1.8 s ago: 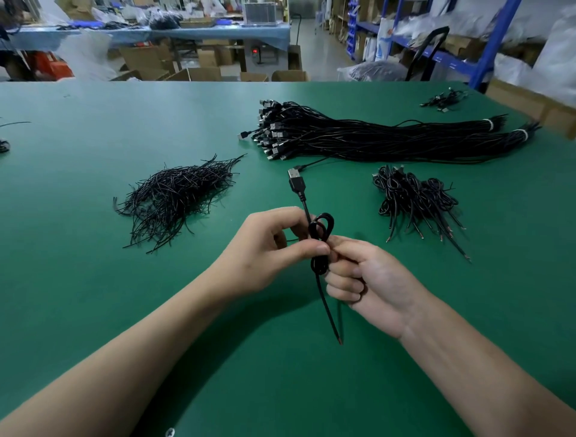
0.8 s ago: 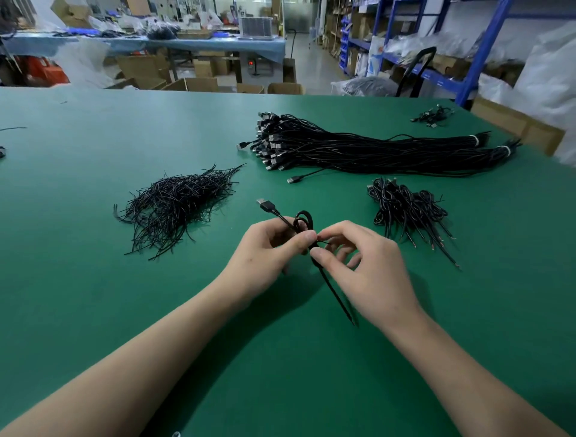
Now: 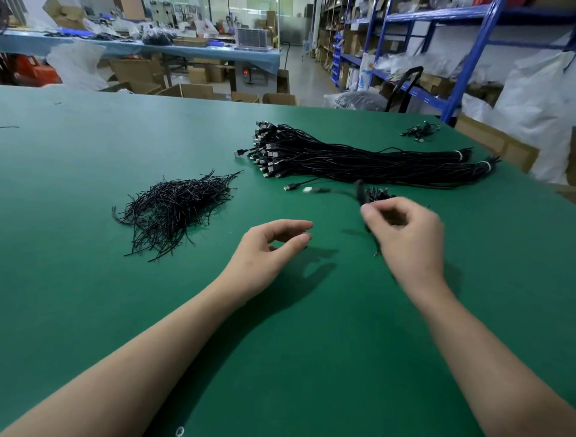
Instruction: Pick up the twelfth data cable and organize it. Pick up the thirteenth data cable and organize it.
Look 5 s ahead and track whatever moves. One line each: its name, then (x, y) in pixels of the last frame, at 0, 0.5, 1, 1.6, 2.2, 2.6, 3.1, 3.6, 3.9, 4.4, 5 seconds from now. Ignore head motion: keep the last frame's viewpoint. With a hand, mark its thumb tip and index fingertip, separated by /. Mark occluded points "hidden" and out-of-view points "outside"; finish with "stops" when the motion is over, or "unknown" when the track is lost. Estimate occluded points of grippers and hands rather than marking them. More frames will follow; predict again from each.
black USB data cable: (366, 207) (419, 205) (419, 214) (419, 214) (419, 214) (419, 214) (419, 214) (419, 214) (419, 214) hidden hidden
black USB data cable: (309, 181) (309, 181) (309, 181) (317, 178) (298, 172) (275, 144) (259, 130) (337, 224) (335, 228) (347, 226) (354, 221)
black twist tie: hidden (287, 252) (271, 245) (261, 242) (251, 239) stops
left hand: (304, 236)/(311, 226) (287, 249)/(285, 248) (267, 237)/(263, 237) (313, 196)/(316, 185) (281, 164)/(292, 166) (251, 144)/(266, 144) (218, 138)/(219, 125) (313, 259)/(311, 252) (320, 267)/(310, 253) (336, 225)/(357, 194) (321, 207)/(322, 211)
right hand: (366, 206)/(367, 210) (416, 194)/(420, 202) (348, 219)/(357, 244) (313, 248)/(315, 238) (309, 250)/(310, 241) (310, 249)/(311, 239) (313, 223)/(302, 222) (345, 197)/(319, 194) (331, 202)/(308, 203) (311, 260)/(303, 290) (341, 236)/(321, 257)

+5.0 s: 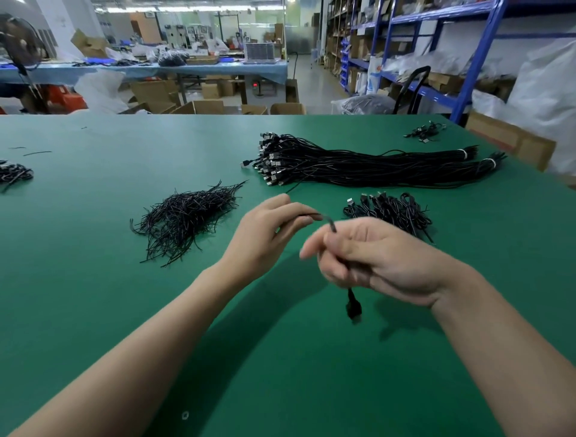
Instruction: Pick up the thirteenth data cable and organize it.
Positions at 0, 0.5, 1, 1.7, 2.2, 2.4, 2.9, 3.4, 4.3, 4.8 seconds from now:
black USB data cable: (331, 225) (349, 214) (329, 242) (352, 203) (338, 258) (348, 241) (352, 219) (320, 239) (343, 273) (332, 279)
left hand: (309, 213)/(313, 216) (327, 239)/(330, 240) (317, 212)/(310, 207) (334, 237)/(333, 241) (317, 217)/(310, 212) (319, 212)/(327, 204) (342, 250)/(340, 262) (305, 230)/(304, 234) (320, 253)/(320, 249) (313, 267)/(314, 256)
right hand: (320, 240)/(304, 259) (344, 191)/(322, 196) (323, 220)/(311, 259) (346, 180)/(323, 191) (312, 236)/(309, 269) (335, 211)/(324, 233) (345, 191)/(324, 205) (314, 230)/(305, 262) (319, 258)/(326, 281) (315, 263)/(318, 285)

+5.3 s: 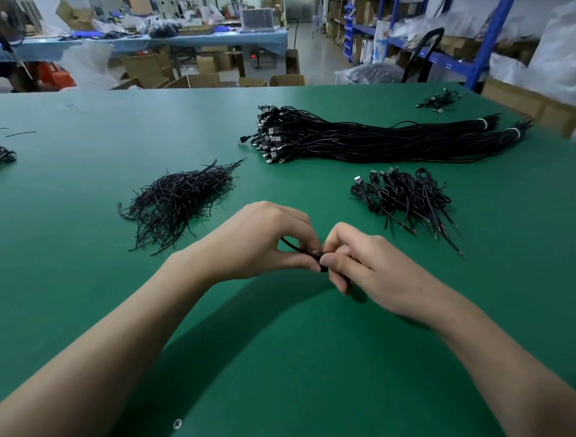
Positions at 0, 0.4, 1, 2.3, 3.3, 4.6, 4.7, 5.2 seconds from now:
black USB data cable: (331, 268) (328, 276) (312, 286) (342, 228) (355, 225) (328, 249) (321, 243) (355, 234)
left hand: (322, 266)/(315, 259) (318, 274)/(312, 272) (321, 264)/(306, 286) (334, 245)/(336, 255) (315, 215)/(317, 207) (318, 227)/(321, 235) (316, 228)/(319, 233) (258, 227)/(256, 228)
right hand: (322, 256)/(330, 263) (320, 266)/(333, 269) (305, 271)/(309, 254) (342, 210)/(325, 222) (349, 208)/(340, 221) (318, 244)/(317, 265) (318, 241)/(320, 263) (348, 222)/(346, 244)

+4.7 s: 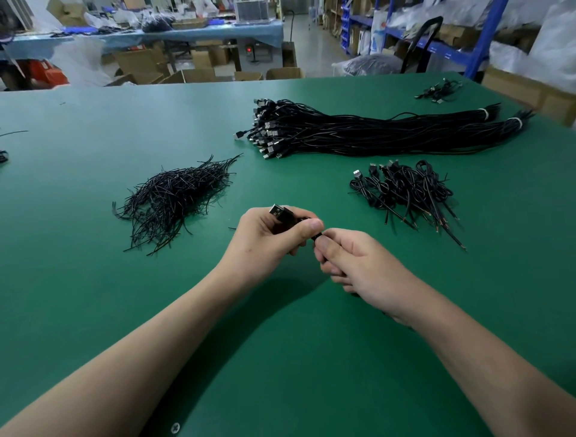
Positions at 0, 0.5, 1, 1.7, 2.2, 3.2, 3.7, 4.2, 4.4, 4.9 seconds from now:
black USB data cable: (320, 241) (355, 231) (350, 230) (332, 242) (331, 249) (337, 232) (322, 247) (324, 247) (324, 246) (320, 242)
black twist tie: (232, 228) (256, 225) (295, 211) (332, 230) (334, 238) (326, 237) (325, 243) (321, 244) stops
left hand: (315, 225)/(318, 230) (255, 225)/(253, 225) (285, 211)/(286, 220) (322, 234)/(325, 233) (317, 242)/(333, 234) (303, 216)/(278, 179) (322, 256)/(330, 231) (317, 251)/(320, 239) (315, 248)/(323, 236) (309, 240)/(316, 234)
right hand: (316, 238)/(320, 261) (347, 218)/(346, 240) (345, 220)/(344, 243) (326, 244)/(320, 258) (329, 249)/(322, 257) (328, 227)/(332, 252) (315, 244)/(328, 268) (321, 254)/(296, 256) (318, 252)/(293, 256) (317, 245)/(307, 247)

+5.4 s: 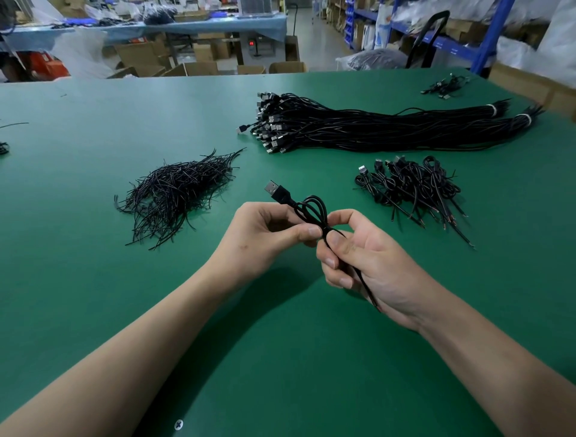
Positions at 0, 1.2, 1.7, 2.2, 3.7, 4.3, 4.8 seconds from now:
black USB data cable: (327, 231) (339, 224) (343, 224) (343, 224) (339, 223) (333, 228) (334, 224)
left hand: (319, 232)/(313, 237) (321, 232)/(323, 225) (318, 228)/(328, 219) (321, 231)/(329, 219) (321, 229)/(325, 228) (317, 228)/(314, 232) (320, 228)/(319, 233)
right hand: (325, 234)/(322, 227) (337, 220)/(335, 225) (343, 219)/(341, 223) (342, 218)/(337, 219) (342, 220)/(345, 226) (337, 219)/(328, 222) (337, 217)/(334, 223)

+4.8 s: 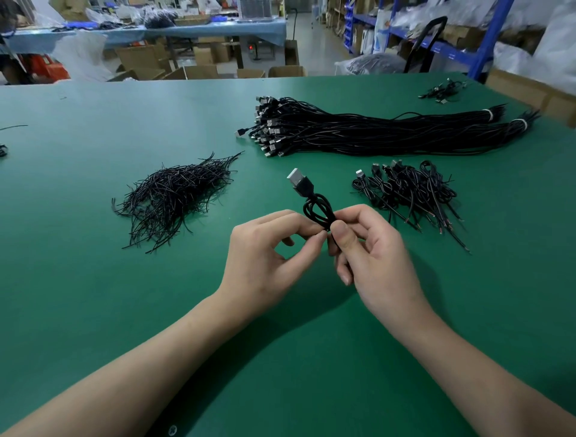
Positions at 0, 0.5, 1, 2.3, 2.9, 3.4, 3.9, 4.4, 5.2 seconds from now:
left hand: (317, 231)/(315, 236) (315, 226)/(317, 239) (311, 222)/(312, 232) (307, 230)/(314, 234) (316, 226)/(333, 225) (326, 239)/(323, 240) (322, 238)/(324, 241) (319, 236)/(321, 237) (314, 228)/(315, 229)
right hand: (333, 221)/(330, 227) (330, 229)/(333, 235) (332, 223)/(325, 228) (322, 232)/(322, 222) (334, 226)/(334, 229) stops

